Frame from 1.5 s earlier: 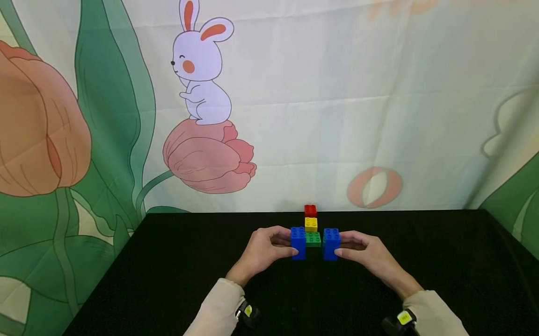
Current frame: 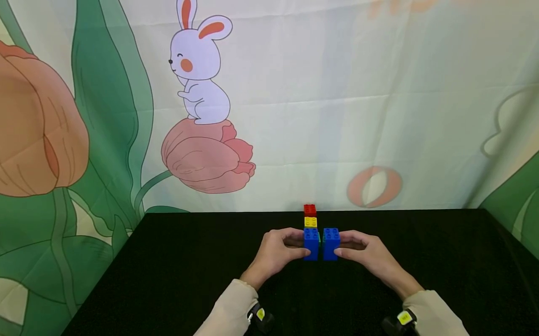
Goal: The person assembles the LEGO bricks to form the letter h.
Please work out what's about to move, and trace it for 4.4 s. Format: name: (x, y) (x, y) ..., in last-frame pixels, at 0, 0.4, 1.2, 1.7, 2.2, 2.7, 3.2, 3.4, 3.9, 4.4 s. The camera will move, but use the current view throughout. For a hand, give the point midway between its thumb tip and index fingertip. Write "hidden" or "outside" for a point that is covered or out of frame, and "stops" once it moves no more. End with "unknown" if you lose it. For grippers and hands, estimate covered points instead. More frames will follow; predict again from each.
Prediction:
flat green brick: (321, 239) (321, 239) (321, 239) (321, 239) (321, 239) (321, 239) (321, 239) (321, 239) (305, 236) (304, 236)
left hand: (305, 237) (305, 237) (307, 236) (306, 237) (296, 229) stops

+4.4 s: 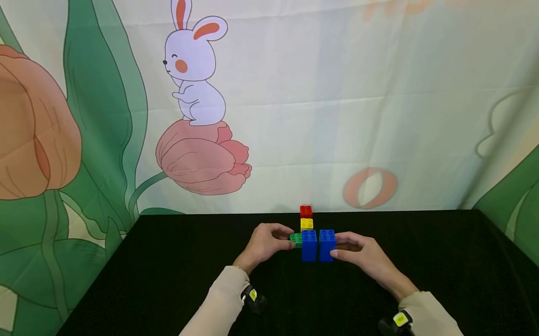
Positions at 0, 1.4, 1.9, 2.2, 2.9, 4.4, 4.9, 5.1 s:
flat green brick: (297, 240) (307, 220) (312, 221) (313, 224) (315, 228) stops
left hand: (292, 234) (295, 216) (298, 216) (300, 220) (302, 223) stops

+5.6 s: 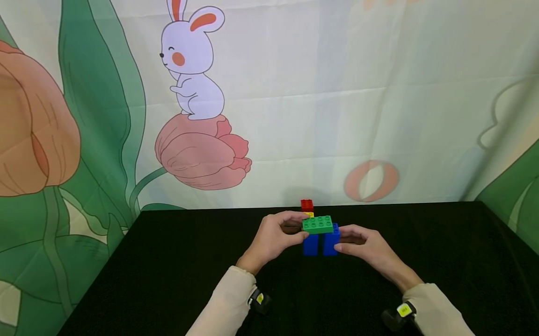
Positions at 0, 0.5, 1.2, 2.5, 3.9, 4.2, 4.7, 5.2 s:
left hand: (306, 220) (306, 221) (305, 221) (306, 221) (307, 222) (307, 221) (302, 215) (298, 208)
right hand: (331, 231) (334, 219) (325, 217) (325, 220) stops

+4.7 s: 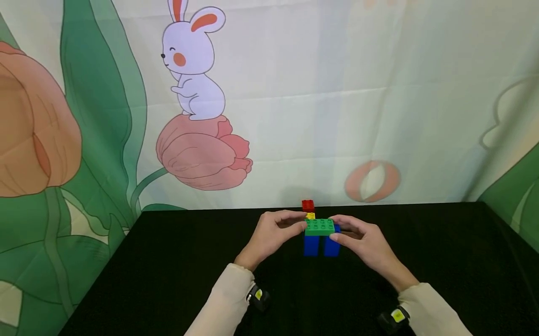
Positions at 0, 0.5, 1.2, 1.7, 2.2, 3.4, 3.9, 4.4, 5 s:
yellow brick: (310, 216) (310, 216) (310, 216) (310, 216) (308, 218) (301, 216) (299, 208) (301, 207) (308, 212)
left hand: (303, 216) (299, 208) (300, 211) (301, 215) (302, 216) (294, 210) (292, 203) (293, 202) (298, 206)

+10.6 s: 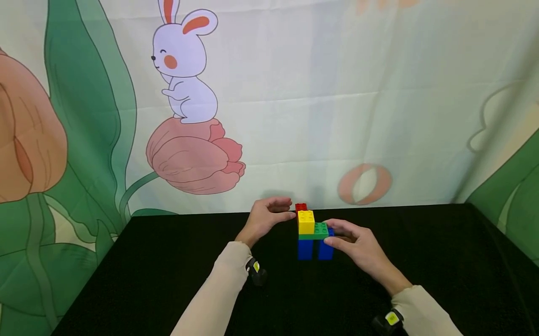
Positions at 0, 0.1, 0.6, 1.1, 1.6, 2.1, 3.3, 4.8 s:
red brick: (301, 207) (301, 207) (301, 207) (301, 208) (300, 208) (296, 210) (291, 200) (305, 207)
left hand: (291, 204) (291, 204) (295, 206) (295, 206) (295, 207) (292, 205) (285, 195) (297, 200)

